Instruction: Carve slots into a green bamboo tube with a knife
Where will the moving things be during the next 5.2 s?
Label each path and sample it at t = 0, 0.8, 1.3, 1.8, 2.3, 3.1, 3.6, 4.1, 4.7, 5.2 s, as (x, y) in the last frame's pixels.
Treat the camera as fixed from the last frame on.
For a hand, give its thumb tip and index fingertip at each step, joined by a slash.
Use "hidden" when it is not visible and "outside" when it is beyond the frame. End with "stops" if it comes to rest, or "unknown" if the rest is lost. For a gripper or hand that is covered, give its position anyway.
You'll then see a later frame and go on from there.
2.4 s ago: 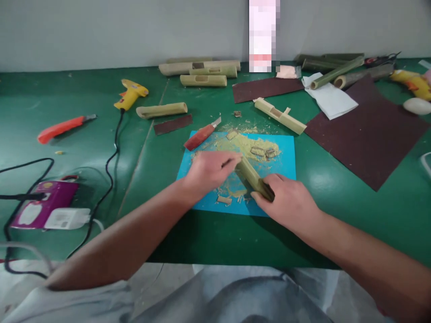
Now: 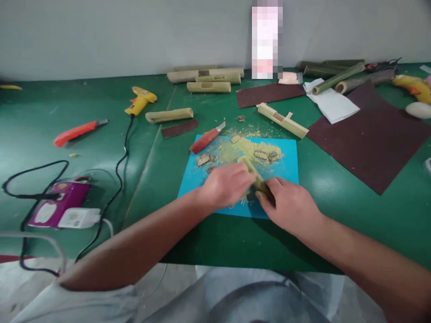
small folded piece of sandpaper: hidden (233, 168) (238, 178) hidden hidden (234, 173) (238, 183) (231, 169) hidden hidden
left hand: (253, 176)/(250, 181) (251, 172)/(248, 178) (253, 177)/(253, 180) (252, 177)/(251, 180) (252, 177)/(248, 182) (247, 168)/(246, 173) (250, 174)/(248, 179) (242, 163)/(244, 163) (251, 176)/(252, 176) (251, 174)/(249, 179)

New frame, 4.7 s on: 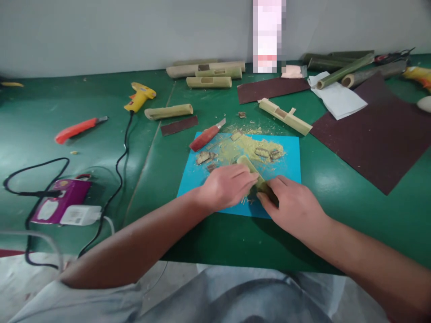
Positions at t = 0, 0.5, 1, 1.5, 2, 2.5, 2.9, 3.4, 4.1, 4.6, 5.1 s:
small folded piece of sandpaper: hidden hidden (227, 160) (234, 170) (233, 167) (233, 165) (230, 163) hidden hidden hidden hidden
left hand: (251, 174)/(252, 175) (252, 173)/(249, 177) (240, 157)/(242, 159) (247, 166)/(245, 171) (243, 161)/(246, 161) (240, 161)/(236, 163) (241, 160)/(232, 164) (245, 166)/(238, 174) (246, 169)/(240, 174) (249, 173)/(240, 178) (244, 169)/(237, 174)
right hand: (263, 191)/(270, 196) (262, 186)/(266, 189) (263, 186)/(268, 186) (262, 189)/(268, 189) (263, 189)/(268, 189) (263, 190)/(268, 190) (263, 189)/(268, 189) (261, 188)/(266, 191) (260, 189)/(264, 189) stops

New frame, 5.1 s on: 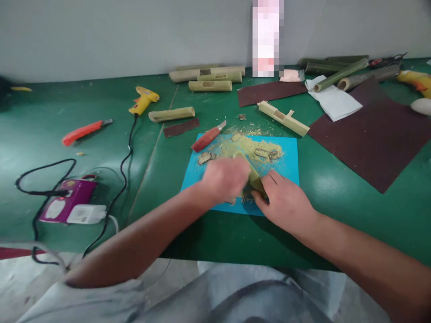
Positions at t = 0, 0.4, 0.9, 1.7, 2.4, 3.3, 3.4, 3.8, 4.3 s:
left hand: (244, 169)/(237, 174) (243, 166)/(236, 173) (245, 170)/(238, 175) (245, 168)/(238, 175) (249, 175)/(241, 181) (249, 172)/(241, 180) (248, 171)/(240, 179) (234, 156)/(228, 166) (239, 165)/(234, 166)

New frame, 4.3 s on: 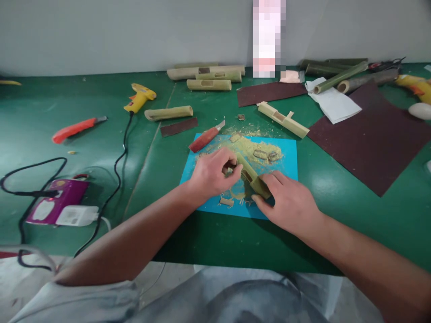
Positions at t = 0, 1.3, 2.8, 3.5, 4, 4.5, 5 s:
small folded piece of sandpaper: (228, 168) (223, 163) (230, 171) (228, 167) (230, 168) (229, 168) (237, 178)
left hand: (237, 166)/(232, 168) (236, 159)/(239, 160) (243, 169)/(247, 170) (241, 165)/(244, 163) (241, 166)/(242, 165) (240, 166)/(242, 163) (250, 175)/(251, 177)

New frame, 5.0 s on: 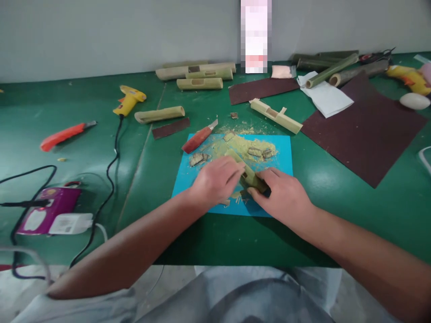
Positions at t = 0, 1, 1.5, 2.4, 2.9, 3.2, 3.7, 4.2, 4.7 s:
left hand: (245, 173)/(246, 175) (245, 177)/(243, 184) (244, 178)/(245, 182) (248, 182)/(247, 187) stops

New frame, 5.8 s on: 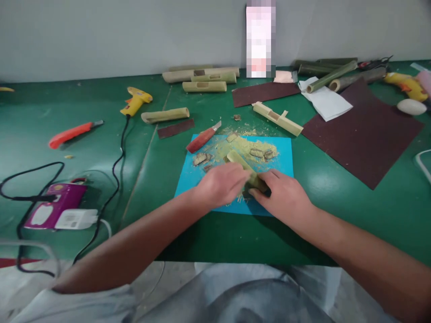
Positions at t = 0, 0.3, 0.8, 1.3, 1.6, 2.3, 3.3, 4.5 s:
small folded piece of sandpaper: hidden hidden hidden hidden hidden (221, 161) (229, 173) (226, 163)
left hand: (250, 181)/(247, 186) (250, 180)/(248, 184) (251, 183)/(250, 184) (246, 177)/(243, 182) (246, 175)/(243, 182) (235, 162)/(235, 168) (236, 163)/(237, 167) (238, 160)/(242, 162)

